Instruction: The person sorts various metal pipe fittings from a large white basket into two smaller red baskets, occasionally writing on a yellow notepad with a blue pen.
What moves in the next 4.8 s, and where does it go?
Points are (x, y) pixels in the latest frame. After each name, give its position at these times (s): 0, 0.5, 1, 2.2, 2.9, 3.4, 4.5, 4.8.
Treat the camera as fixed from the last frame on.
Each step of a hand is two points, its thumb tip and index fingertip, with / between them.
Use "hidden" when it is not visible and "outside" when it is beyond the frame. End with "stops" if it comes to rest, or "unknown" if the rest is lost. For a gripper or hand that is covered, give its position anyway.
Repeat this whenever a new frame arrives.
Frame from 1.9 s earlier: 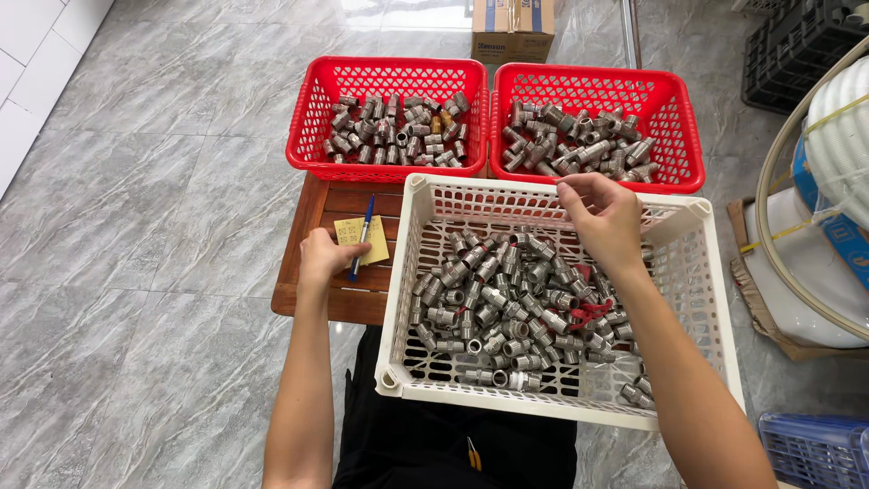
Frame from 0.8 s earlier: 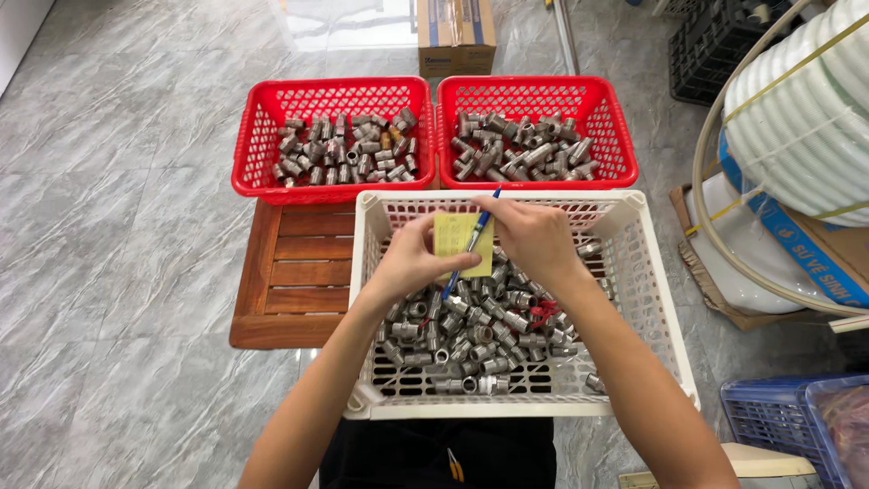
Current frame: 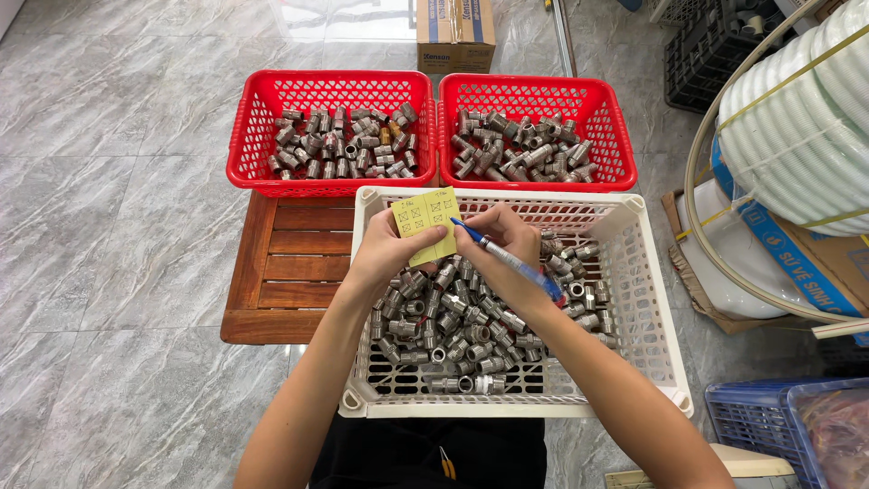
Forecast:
yellow notepad: (429, 225) (430, 225) (430, 224) (446, 240) (437, 232) (291, 244) (318, 271) (322, 270)
blue pen: (505, 258) (506, 262) (503, 264) (475, 241) (446, 235) (297, 238) (326, 265) (327, 265)
left hand: (451, 228)/(436, 217) (454, 229)/(439, 217) (453, 229)/(440, 217) (465, 231)/(455, 235) (459, 239)/(445, 228) (314, 242)/(291, 238) (329, 268)/(279, 258) (330, 221)/(314, 205)
right hand: (452, 230)/(467, 226) (457, 232)/(469, 233) (454, 231)/(466, 234) (483, 221)/(489, 174) (493, 203)/(490, 165) (510, 230)/(506, 221) (514, 242)/(510, 235) (517, 239)/(512, 236)

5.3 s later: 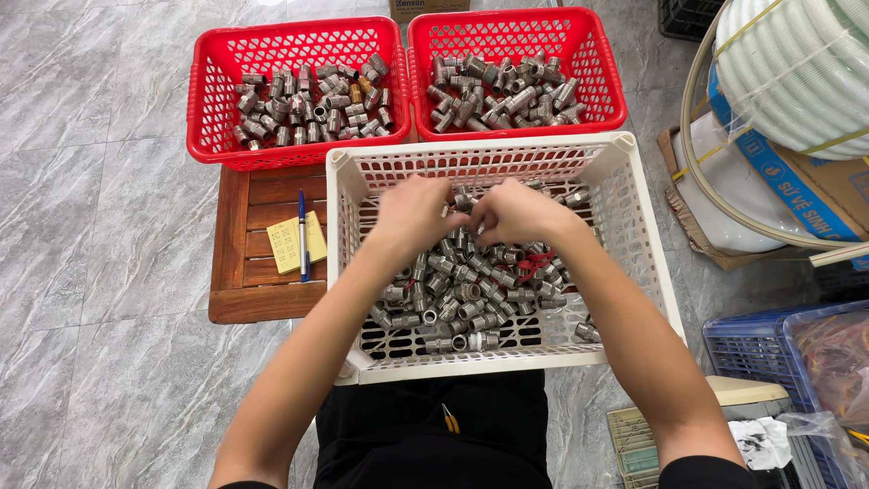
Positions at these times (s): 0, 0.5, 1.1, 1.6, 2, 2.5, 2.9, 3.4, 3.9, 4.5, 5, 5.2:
yellow notepad: (297, 242) (297, 242) (297, 242) (297, 242) (297, 242) (297, 242) (297, 242) (297, 242) (297, 242) (293, 236) (269, 191) (266, 175)
blue pen: (303, 236) (303, 236) (303, 236) (303, 236) (303, 236) (303, 236) (303, 236) (303, 236) (303, 236) (302, 232) (278, 196) (284, 181)
straight steel pipe fitting: (464, 202) (464, 202) (464, 173) (456, 173) (460, 147) (467, 149) (447, 144) (337, 82) (259, 90) stops
left hand: (462, 219)/(448, 202) (453, 222)/(438, 202) (462, 191)/(459, 171) (472, 190)/(464, 159) (459, 163)/(454, 133) (466, 176)/(464, 145) (444, 159)/(446, 144) (343, 90)/(337, 97) (279, 182)/(265, 180) (310, 243)/(280, 249) (294, 189)/(269, 187) (287, 179)/(265, 174)
right hand: (483, 241)/(476, 234) (478, 226)/(482, 219) (477, 186)/(463, 168) (463, 173)/(437, 161) (468, 163)/(467, 131) (464, 161)/(468, 139) (462, 156)/(458, 133) (477, 148)/(468, 135) (476, 146)/(466, 133) (466, 155)/(457, 144) stops

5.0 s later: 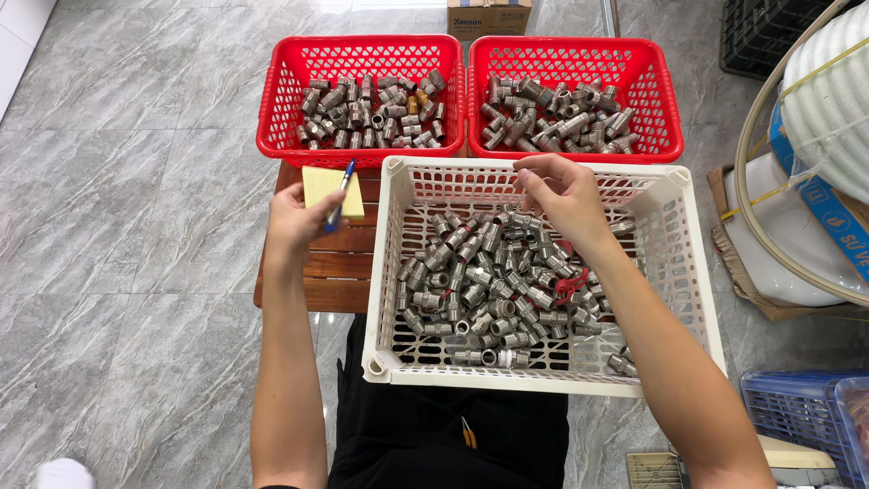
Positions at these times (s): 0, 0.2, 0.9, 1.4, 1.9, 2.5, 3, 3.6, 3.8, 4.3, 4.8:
yellow notepad: (333, 192) (335, 177) (501, 170) (457, 169) (463, 186) (472, 187) (472, 184) (472, 186) (472, 187) (476, 206) (444, 193)
blue pen: (339, 197) (349, 184) (524, 181) (599, 171) (550, 227) (550, 231) (531, 261) (521, 264) (518, 265) (492, 214) (483, 289)
left hand: (351, 191)/(327, 187) (348, 182)/(327, 175) (518, 188)/(499, 156) (481, 181)/(459, 167) (490, 197)/(476, 178) (482, 195)/(479, 174) (460, 189)/(481, 168) (465, 188)/(480, 174) (464, 187)/(477, 176) (492, 192)/(505, 191) (453, 177)/(448, 176)
right hand: (524, 176)/(514, 164) (522, 175)/(512, 166) (541, 173)/(531, 134) (555, 157)/(547, 137) (495, 194)/(513, 190) (502, 193)/(511, 188) (471, 228)/(486, 231) (473, 226)/(486, 233) (467, 231)/(478, 236) (515, 182)/(506, 146) (532, 177)/(539, 172)

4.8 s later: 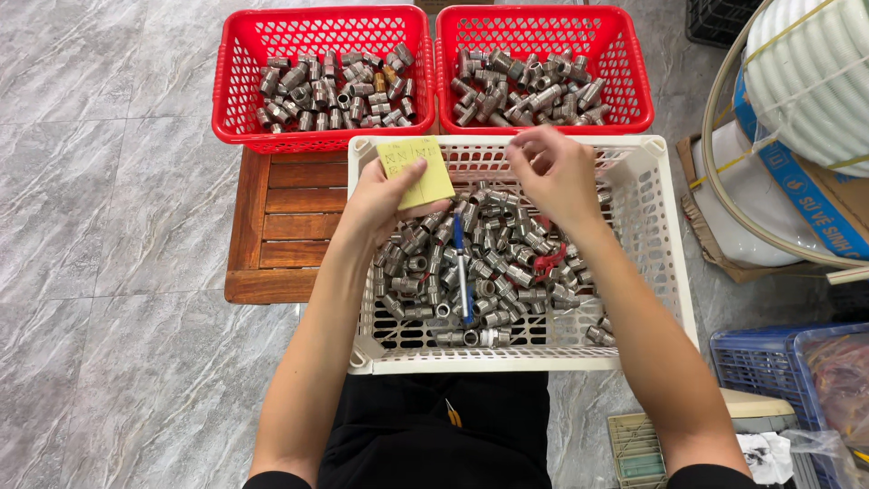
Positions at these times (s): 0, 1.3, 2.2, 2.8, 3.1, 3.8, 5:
yellow notepad: (415, 171) (449, 208) (309, 234) stops
blue pen: (462, 269) (456, 214) (304, 221) stops
steel tee pipe fitting: hidden hidden hidden hidden hidden (564, 254) (498, 126)
left hand: (425, 155)/(420, 154) (471, 221)/(464, 203) (311, 217)/(276, 215) (319, 192)/(292, 181) (438, 167)/(435, 151) (488, 188)/(493, 180) (488, 140)/(483, 126)
right hand: (505, 152)/(512, 146) (470, 183)/(472, 202) (524, 191)/(518, 187) (581, 224)/(574, 223) (567, 263)/(562, 251) (547, 255)/(546, 247) (519, 141)/(521, 113)

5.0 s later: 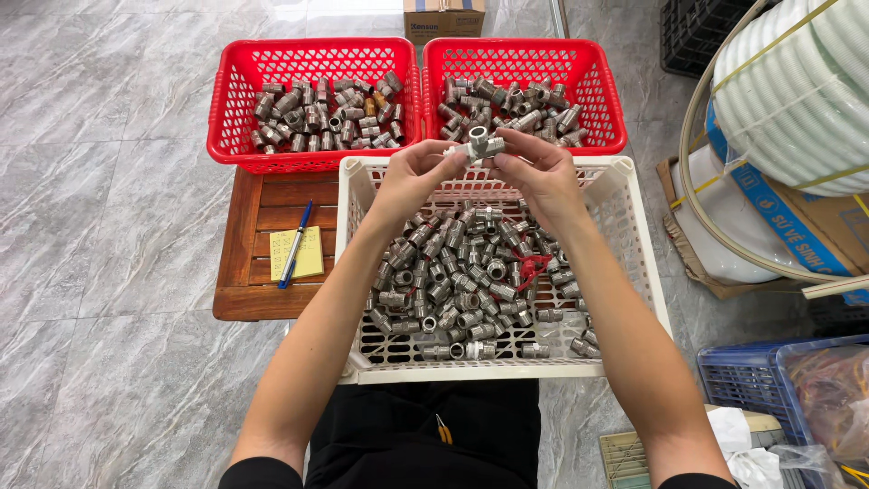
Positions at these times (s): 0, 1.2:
steel tee pipe fitting: (478, 145) (462, 162)
right hand: (498, 160)/(500, 134) (458, 177)/(471, 146)

